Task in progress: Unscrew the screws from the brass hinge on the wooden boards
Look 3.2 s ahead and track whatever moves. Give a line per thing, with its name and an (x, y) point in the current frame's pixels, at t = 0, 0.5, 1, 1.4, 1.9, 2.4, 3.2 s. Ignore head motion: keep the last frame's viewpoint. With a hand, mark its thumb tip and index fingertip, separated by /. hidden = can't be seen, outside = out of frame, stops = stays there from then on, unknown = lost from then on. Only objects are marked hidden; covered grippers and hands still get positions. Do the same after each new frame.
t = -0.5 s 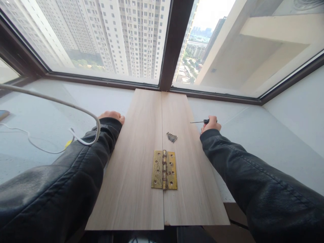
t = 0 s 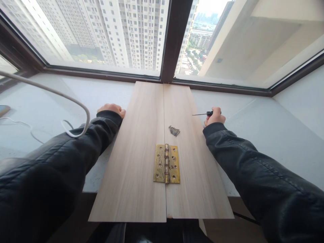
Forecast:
small black-handled screwdriver: (206, 112) (204, 110) (199, 108) (197, 112) (192, 114) (185, 115) (182, 119)
left hand: (123, 112)/(121, 115) (120, 109)/(112, 113) (128, 107)/(118, 112) (130, 106)/(119, 113) (131, 106)/(120, 113) stops

